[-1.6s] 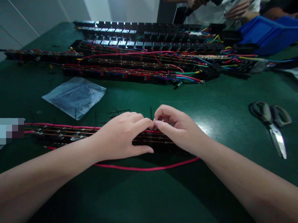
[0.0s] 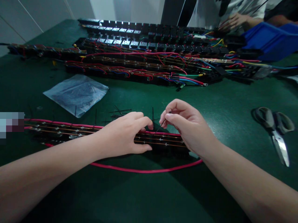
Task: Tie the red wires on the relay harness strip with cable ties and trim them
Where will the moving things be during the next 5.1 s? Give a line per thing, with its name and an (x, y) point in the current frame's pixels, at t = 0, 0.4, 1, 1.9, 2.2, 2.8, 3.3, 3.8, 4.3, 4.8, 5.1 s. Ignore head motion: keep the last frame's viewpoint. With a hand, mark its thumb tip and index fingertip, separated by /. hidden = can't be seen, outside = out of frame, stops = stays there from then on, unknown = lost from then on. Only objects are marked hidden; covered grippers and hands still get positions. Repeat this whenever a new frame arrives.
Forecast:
black cable tie: (163, 121) (157, 130) (156, 134) (154, 134) (153, 129) (151, 128) (150, 129) stops
left hand: (147, 144)/(150, 130) (147, 144)/(149, 130) (148, 145)/(146, 133) (149, 145)/(149, 135) (150, 137)/(151, 128) (148, 126)/(150, 128) (147, 127)/(149, 129) (147, 127)/(150, 128) (146, 127)/(150, 127) (145, 129)/(149, 128) (144, 130)/(147, 133)
right hand: (164, 116)/(168, 115) (156, 129)/(158, 132) (157, 136)/(158, 140) (157, 133)/(157, 138) (157, 130)/(156, 131) (152, 130)/(153, 130) (152, 131)/(153, 132) (151, 130)/(152, 131) (152, 130)/(149, 129) (152, 130)/(151, 131) (153, 130)/(152, 131)

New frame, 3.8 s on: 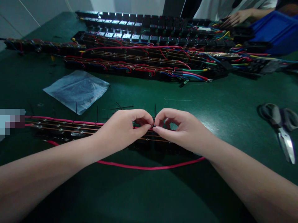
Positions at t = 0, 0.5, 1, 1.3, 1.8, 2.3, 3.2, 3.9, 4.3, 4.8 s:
left hand: (150, 124)/(153, 126) (149, 124)/(153, 125) (149, 126)/(152, 126) (147, 127)/(150, 131) (146, 125)/(152, 130) (147, 126)/(150, 130) stops

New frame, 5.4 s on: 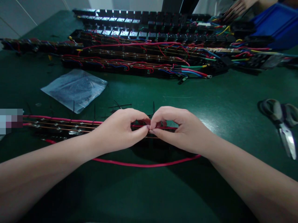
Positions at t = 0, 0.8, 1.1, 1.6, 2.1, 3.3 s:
black cable tie: (150, 128) (150, 129) (150, 129) (151, 125) (152, 122) (154, 119)
left hand: (147, 126)/(149, 130) (145, 127)/(149, 129) (145, 127)/(147, 129) (145, 126)/(146, 129) (147, 125)/(146, 127) (155, 137)/(148, 126)
right hand: (153, 128)/(151, 130) (153, 128)/(151, 132) (153, 128)/(152, 132) (152, 125)/(154, 128) (154, 118)/(156, 120) (154, 123)/(154, 129)

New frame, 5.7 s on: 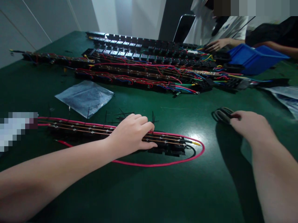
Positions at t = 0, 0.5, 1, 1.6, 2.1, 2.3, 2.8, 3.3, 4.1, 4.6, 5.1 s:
black relay harness strip with red wires: (117, 137) (119, 137) (119, 137) (117, 137) (113, 136) (112, 136) (117, 135) (119, 136) (120, 136) (119, 136) (124, 134)
scissors with gray-black handles: (237, 126) (219, 117) (222, 116) (198, 119) (204, 118) (201, 124) (190, 132) (189, 133) (187, 134) (186, 134) (185, 135)
left hand: (155, 142)/(150, 131) (155, 142)/(150, 131) (155, 142)/(150, 131) (154, 142)/(151, 133) (154, 142)/(156, 130) (154, 142)/(156, 127) (154, 141)/(156, 125) stops
right hand: (232, 117)/(230, 116) (216, 118)/(221, 125) (225, 125)/(235, 128) (199, 126)/(205, 123) (198, 127)/(197, 124) (203, 133)/(201, 131) (199, 144)/(196, 136) (194, 145)/(192, 135) (188, 146)/(190, 137) (184, 145)/(189, 135) (181, 150)/(184, 137)

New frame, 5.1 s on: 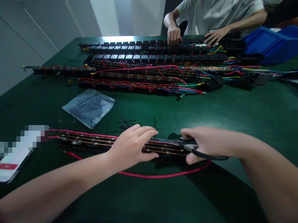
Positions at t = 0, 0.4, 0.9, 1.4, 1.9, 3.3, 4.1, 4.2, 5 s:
black relay harness strip with red wires: (125, 146) (126, 147) (126, 146) (125, 147) (125, 147) (124, 147) (136, 150) (137, 151) (138, 152)
left hand: (156, 151)/(157, 133) (156, 151)/(158, 132) (156, 150)/(158, 132) (155, 150)/(157, 132) (155, 150)/(156, 132) (131, 150)/(136, 146) (151, 155)/(151, 155) (152, 156)/(151, 155) (143, 165)/(153, 154)
right hand: (184, 164)/(188, 147) (182, 164)/(188, 146) (182, 161)/(187, 145) (181, 160)/(188, 146) (180, 158)/(190, 145) (180, 157)/(189, 146) (184, 163)/(188, 147) (185, 163)/(189, 147) (185, 167)/(187, 147)

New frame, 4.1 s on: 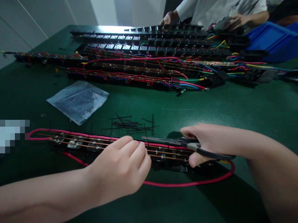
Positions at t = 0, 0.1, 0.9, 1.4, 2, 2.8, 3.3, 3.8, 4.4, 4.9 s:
black relay harness strip with red wires: (129, 151) (132, 151) (132, 153) (133, 152) (137, 154) stops
scissors with gray-black handles: (189, 145) (190, 145) (192, 148) (193, 148) (193, 148) (192, 151) (191, 151) (191, 149) (190, 148) (188, 147)
left hand: (147, 156)/(148, 155) (148, 158)/(148, 156) (137, 168)/(150, 155) (142, 167)/(152, 155) (146, 165)/(155, 157) (141, 165)/(154, 155) (139, 168)/(154, 154) (141, 172)/(154, 159) (123, 152)/(135, 142) (122, 153)/(135, 142)
right hand: (186, 166)/(190, 147) (186, 166)/(190, 147) (186, 170)/(188, 146) (188, 169)/(191, 149) (190, 169)/(191, 151) (185, 177)/(187, 151) (185, 175)/(185, 149) (185, 173)/(187, 150) (184, 167)/(187, 151) (181, 164)/(193, 151)

